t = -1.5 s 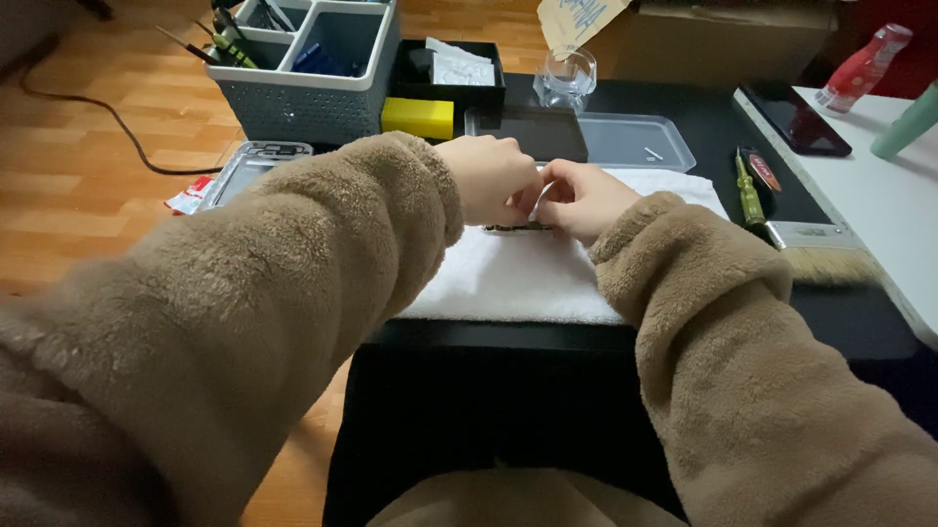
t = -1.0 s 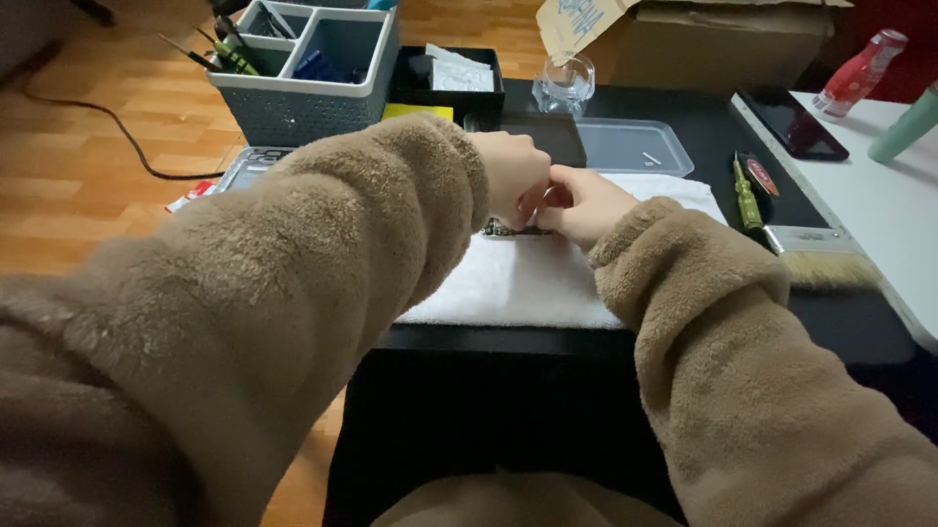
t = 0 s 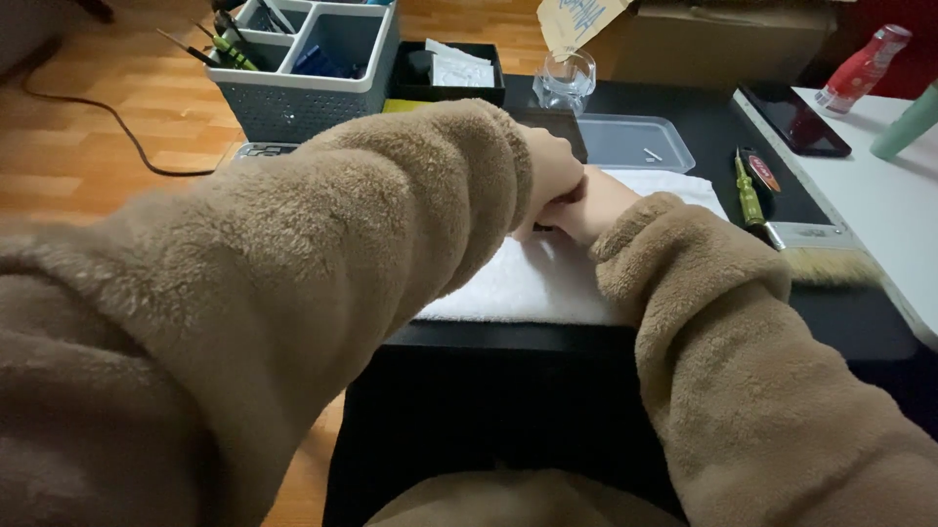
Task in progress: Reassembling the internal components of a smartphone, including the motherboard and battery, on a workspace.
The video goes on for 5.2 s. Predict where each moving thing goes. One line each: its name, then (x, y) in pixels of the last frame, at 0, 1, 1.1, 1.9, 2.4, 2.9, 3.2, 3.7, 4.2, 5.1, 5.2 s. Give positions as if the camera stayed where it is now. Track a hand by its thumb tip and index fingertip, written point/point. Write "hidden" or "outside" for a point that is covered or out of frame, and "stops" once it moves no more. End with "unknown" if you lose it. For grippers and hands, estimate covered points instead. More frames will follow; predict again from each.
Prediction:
left hand: (515, 225)/(531, 204) (496, 194)/(503, 161) (487, 195)/(495, 160) (490, 199)/(501, 176) (490, 200)/(501, 177) (492, 201)/(502, 181) (489, 201)/(501, 181) (487, 199)/(501, 180) (489, 199)/(500, 183) stops
right hand: (541, 219)/(526, 203) (535, 217)/(527, 208) (535, 215)/(525, 209) (517, 216)/(524, 218) (516, 215)/(518, 218) (518, 222)/(521, 218) (524, 225)/(524, 223) (529, 249)/(518, 236) stops

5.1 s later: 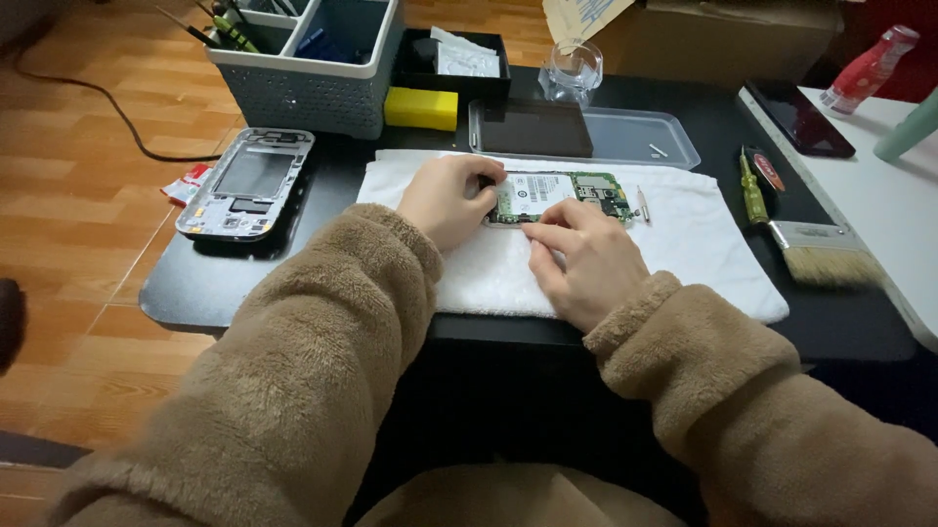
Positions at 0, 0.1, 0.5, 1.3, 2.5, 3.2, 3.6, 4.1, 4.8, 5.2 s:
right hand: (536, 242)/(525, 235) (536, 241)/(523, 232) (534, 240)/(522, 232) (530, 249)/(521, 232) (532, 257)/(516, 229) (537, 255)/(526, 219) stops

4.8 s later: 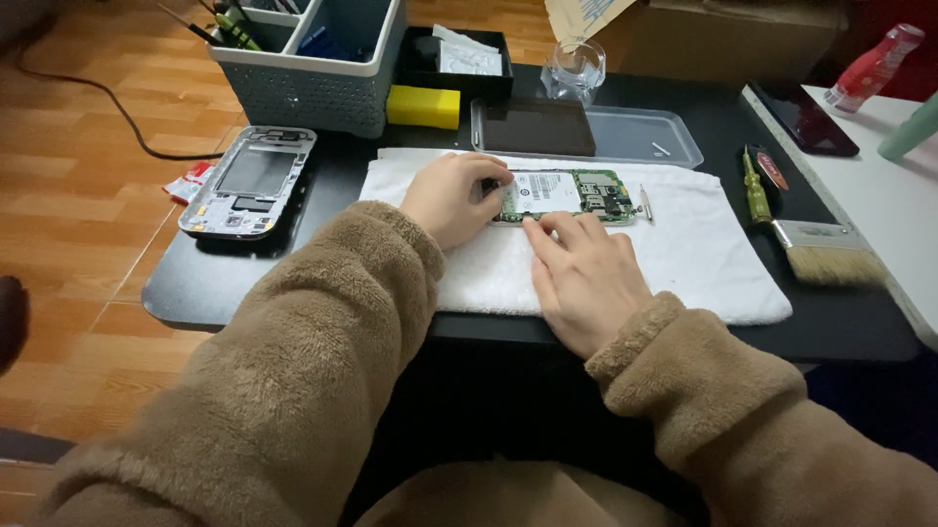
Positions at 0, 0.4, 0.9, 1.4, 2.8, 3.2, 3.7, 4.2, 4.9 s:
left hand: (498, 196)/(508, 184) (500, 194)/(510, 183) (501, 196)/(510, 182) (499, 196)/(510, 182) (503, 196)/(509, 183) (504, 198)/(509, 183) (505, 196)/(508, 183) (503, 197)/(508, 181) (565, 178)/(543, 186)
right hand: (539, 259)/(522, 228) (540, 261)/(522, 226) (541, 261)/(524, 231) (541, 260)/(524, 231) (526, 211)/(525, 213) (520, 210)/(534, 212) (528, 212)/(534, 216) (525, 215)/(524, 210) (549, 221)/(538, 234)

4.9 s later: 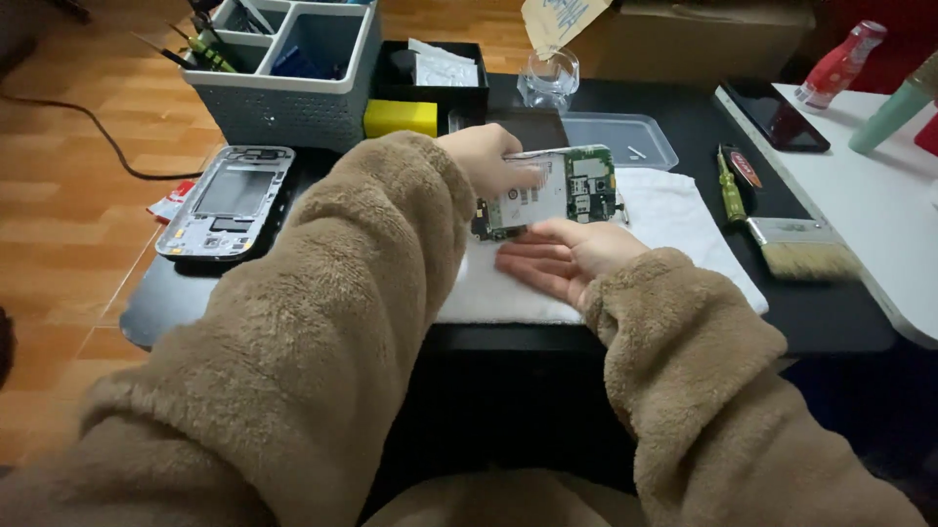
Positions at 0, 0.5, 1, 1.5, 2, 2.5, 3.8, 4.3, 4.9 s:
opened smartphone with green motherboard and white battery: (548, 192) (512, 173) (507, 176) stops
left hand: (541, 182)/(521, 191) (509, 174)/(506, 169) (506, 182)/(499, 164) (508, 184)/(500, 165) (507, 186)/(501, 166) (509, 189)/(502, 169) stops
right hand: (524, 225)/(515, 238) (531, 205)/(531, 207) (532, 219)/(533, 210) (534, 221)/(530, 209) (531, 214)/(533, 213) (532, 220)/(531, 211) (530, 221)/(529, 216) (529, 219)/(532, 221) (522, 221)/(536, 225)

